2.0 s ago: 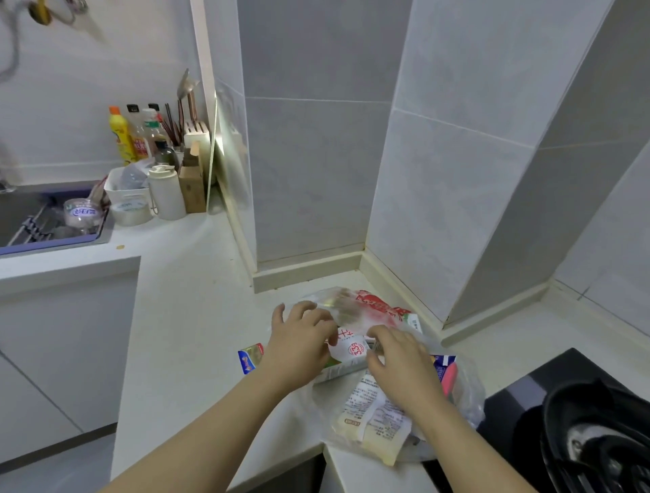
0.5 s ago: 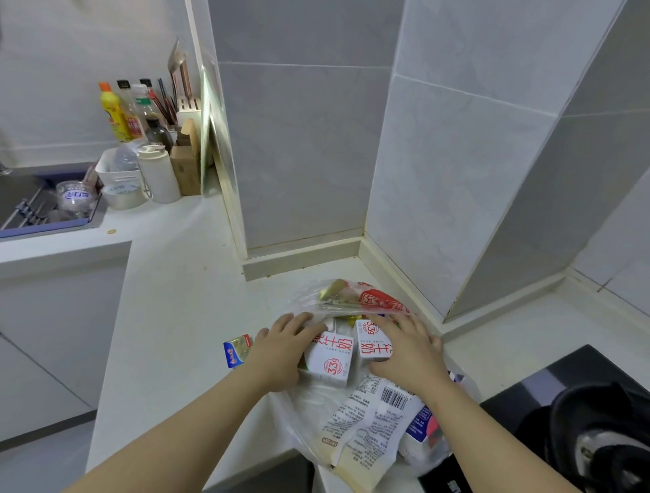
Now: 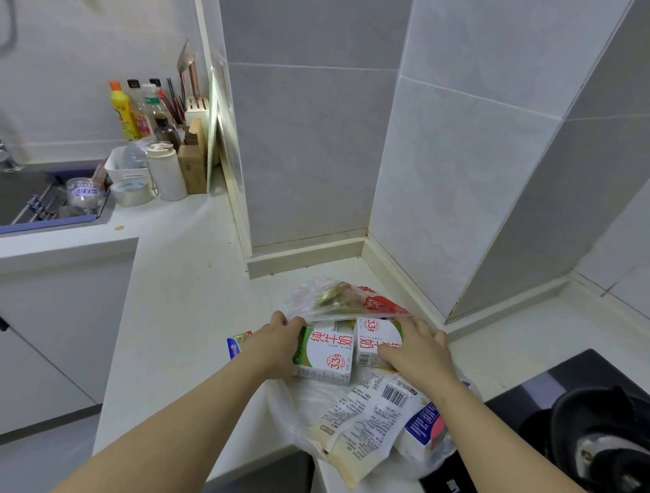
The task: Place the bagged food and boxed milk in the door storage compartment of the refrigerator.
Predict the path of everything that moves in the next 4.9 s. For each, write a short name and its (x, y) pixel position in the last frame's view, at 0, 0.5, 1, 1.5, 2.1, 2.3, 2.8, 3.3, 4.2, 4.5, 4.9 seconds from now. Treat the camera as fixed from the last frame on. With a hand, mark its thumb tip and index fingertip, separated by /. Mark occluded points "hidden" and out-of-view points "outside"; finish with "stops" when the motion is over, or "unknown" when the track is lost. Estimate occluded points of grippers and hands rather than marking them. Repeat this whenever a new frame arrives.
white and green milk carton: (323, 352) (322, 359) (332, 346) (315, 354) (336, 356) (334, 356) (343, 366) (347, 365) (329, 358) (326, 360) (293, 324)
white and green milk carton: (378, 342) (378, 347) (378, 337) (374, 336) (378, 328) (393, 338) (387, 333) (391, 329) (375, 347) (372, 345) (361, 330)
left hand: (296, 369)/(305, 322) (298, 371)/(311, 324) (322, 342)/(344, 295) (296, 367)/(303, 321) (316, 337)/(351, 306) (317, 334)/(348, 304) (360, 339)/(348, 332) (301, 325)/(323, 329) (336, 346)/(326, 316) (332, 353)/(315, 334) (299, 309)/(278, 286)
right hand: (382, 344)/(391, 310) (376, 361)/(388, 318) (372, 355)/(395, 312) (371, 356)/(392, 305) (379, 344)/(388, 315) (387, 348)/(383, 323) (377, 344)/(386, 335) (378, 342)/(381, 336) (366, 357)/(378, 305) (360, 350)/(374, 311) (353, 330)/(379, 296)

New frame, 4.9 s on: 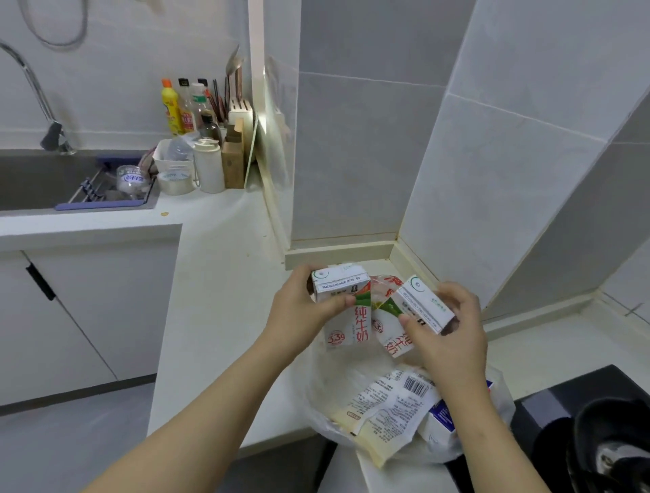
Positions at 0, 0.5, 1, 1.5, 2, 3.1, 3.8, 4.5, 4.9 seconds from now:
white and green milk carton: (344, 307) (218, 387) hidden hidden hidden hidden hidden hidden hidden
white and green milk carton: (408, 317) (304, 384) outside hidden hidden hidden hidden hidden hidden
left hand: (352, 294)/(335, 272) (224, 340)/(219, 314) unknown
right hand: (399, 317)/(430, 287) (298, 358)/(329, 313) outside unknown

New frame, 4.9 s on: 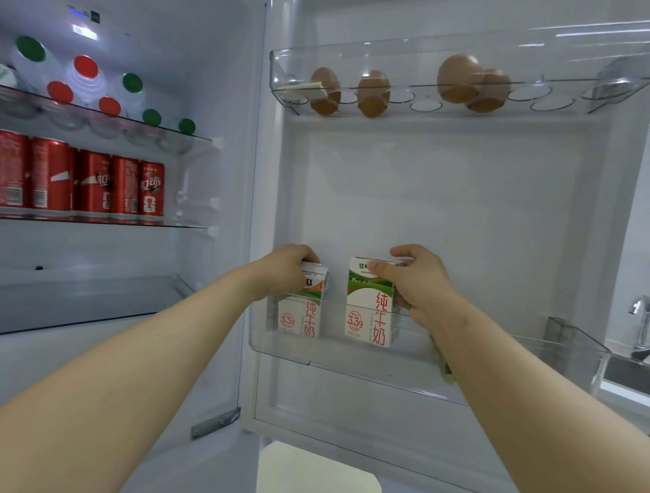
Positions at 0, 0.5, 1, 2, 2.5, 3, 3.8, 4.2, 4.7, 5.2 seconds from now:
white and green milk carton: (371, 302) (369, 308) (344, 310) (344, 308) (343, 310) (343, 310) hidden hidden hidden hidden
left hand: (295, 280)/(317, 266) (327, 283)/(315, 264) (321, 283)/(322, 258) (326, 268)/(333, 263) (326, 263)/(327, 251) (600, 320)/(590, 296) outside outside outside outside
right hand: (366, 263)/(387, 251) (364, 273)/(382, 259) (347, 285)/(355, 270) (355, 290)/(347, 270) (365, 266)/(374, 252) outside unknown

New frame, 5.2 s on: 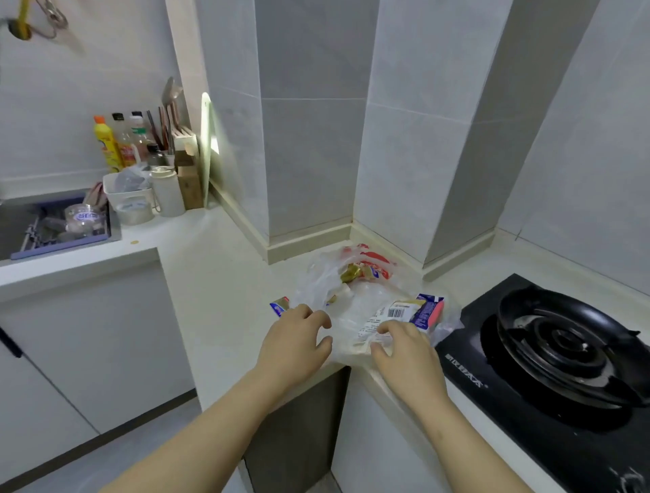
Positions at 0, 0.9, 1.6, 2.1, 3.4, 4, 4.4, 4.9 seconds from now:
gold foil food packet: (352, 272) (352, 272) (344, 274) (362, 262) (374, 286) (363, 288) (347, 264) (332, 230)
blue and white milk carton with cap: (427, 313) (427, 313) (427, 313) (427, 313) (410, 316) (412, 317) (401, 289) (409, 249)
translucent plastic bag with red print: (366, 297) (367, 306) (361, 301) (364, 303) (366, 310) stops
left hand: (332, 326)/(333, 312) (346, 282)/(351, 264) (348, 278)/(338, 263) (376, 268)/(363, 248) (385, 290)/(370, 268) (374, 291)/(359, 269) (360, 266)/(344, 254) (338, 216)/(334, 216)
right hand: (377, 337)/(376, 320) (390, 281)/(385, 263) (374, 283)/(371, 265) (384, 273)/(378, 273) (408, 288)/(417, 288) (397, 290)/(402, 286) (387, 292)/(383, 270) (397, 249)/(414, 226)

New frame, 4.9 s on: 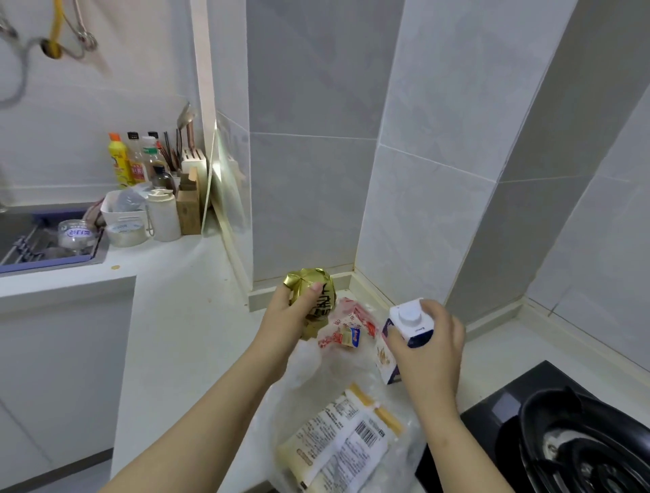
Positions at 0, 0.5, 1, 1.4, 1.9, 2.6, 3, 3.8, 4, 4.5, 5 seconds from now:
gold foil food packet: (311, 296) (177, 404) outside hidden hidden hidden hidden hidden hidden hidden hidden
blue and white milk carton with cap: (403, 338) (272, 435) outside hidden hidden hidden hidden hidden hidden hidden hidden
left hand: (318, 281)/(316, 278) (193, 386)/(182, 364) unknown
right hand: (391, 329)/(416, 302) (268, 413)/(285, 375) outside unknown

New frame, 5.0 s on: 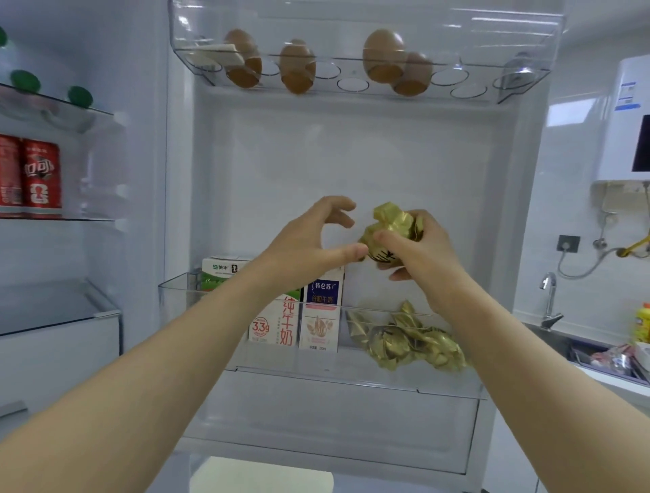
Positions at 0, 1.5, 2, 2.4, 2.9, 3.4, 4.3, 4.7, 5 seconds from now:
gold foil food packet: (391, 235) (432, 332) (426, 322) (430, 313) (430, 313) hidden hidden hidden hidden
left hand: (369, 247)/(359, 205) (354, 279)/(364, 281) (352, 272)/(359, 269) (422, 266)/(423, 233) outside outside outside outside outside
right hand: (371, 233)/(387, 223) (393, 313)/(399, 321) (396, 273)/(395, 282) (458, 267)/(451, 258) outside outside outside outside outside

